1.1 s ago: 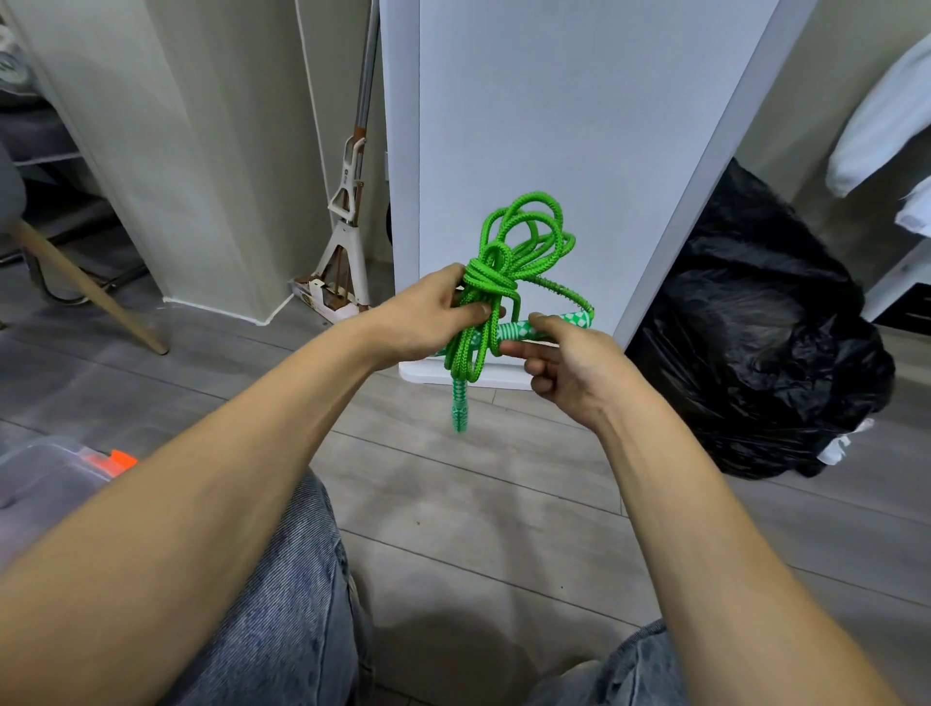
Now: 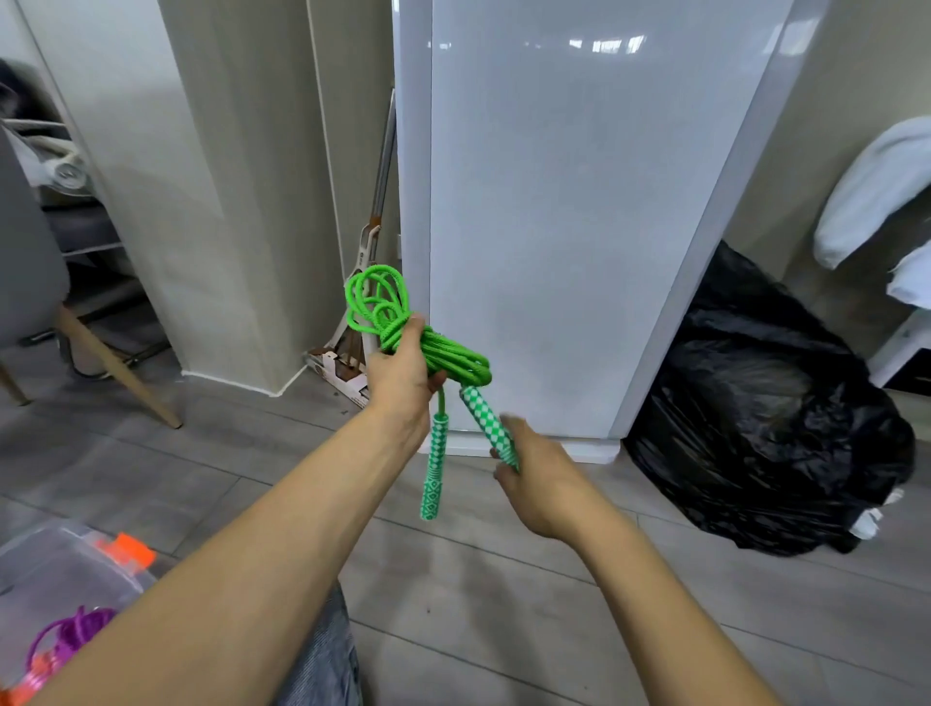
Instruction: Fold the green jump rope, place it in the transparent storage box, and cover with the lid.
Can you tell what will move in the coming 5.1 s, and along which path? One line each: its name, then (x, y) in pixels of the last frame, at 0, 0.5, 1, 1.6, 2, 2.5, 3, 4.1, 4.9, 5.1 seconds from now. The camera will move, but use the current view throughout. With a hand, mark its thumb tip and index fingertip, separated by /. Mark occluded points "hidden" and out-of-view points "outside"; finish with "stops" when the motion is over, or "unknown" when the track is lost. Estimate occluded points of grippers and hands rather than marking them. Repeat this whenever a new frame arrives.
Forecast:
green jump rope: (415, 346) (452, 348) (379, 367) (368, 399) (326, 412) (100, 491) (91, 609) (534, 497) stops
transparent storage box: (61, 604) (61, 604) (61, 604) (61, 604) (61, 604) (61, 604) (61, 604) outside outside outside
left hand: (423, 319)/(418, 325) (477, 318)/(470, 329) (367, 350)/(363, 358) (351, 412)/(332, 396) (272, 485)/(231, 439) (52, 549)/(12, 541) (114, 580)/(76, 615) outside outside outside
right hand: (504, 464)/(501, 416) (457, 443)/(465, 427) (447, 475)/(456, 467) (442, 451)/(445, 436) (299, 433)/(305, 419) (101, 496)/(76, 451) (117, 565)/(102, 543) (135, 609)/(115, 572) (117, 591)/(135, 561) (132, 595)/(149, 564)

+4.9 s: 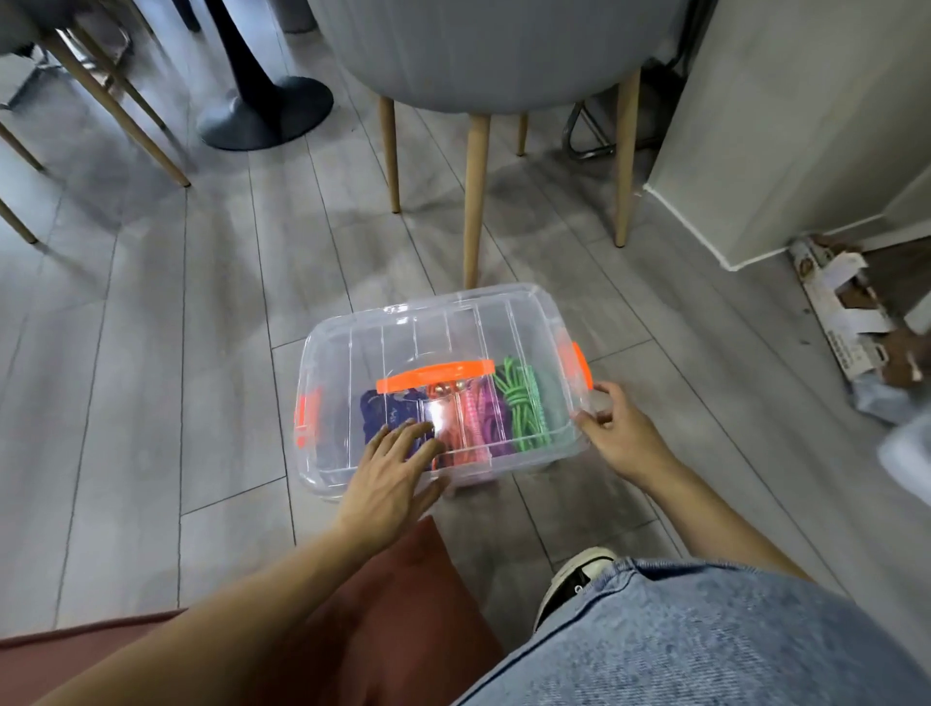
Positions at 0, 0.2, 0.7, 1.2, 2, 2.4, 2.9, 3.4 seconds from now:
transparent storage box: (448, 408) (449, 411) (561, 411) (731, 474) outside outside outside outside
clear lid with orange handle: (439, 378) (446, 386) (569, 385) (755, 446) outside outside outside outside
left hand: (445, 478)/(438, 450) (446, 488)/(448, 458) (557, 475)/(546, 428) (696, 515)/(683, 446) outside outside outside/(894, 534) outside
right hand: (575, 411)/(591, 390) (576, 419)/(592, 395) (716, 447)/(727, 426) (922, 606)/outside outside outside outside outside

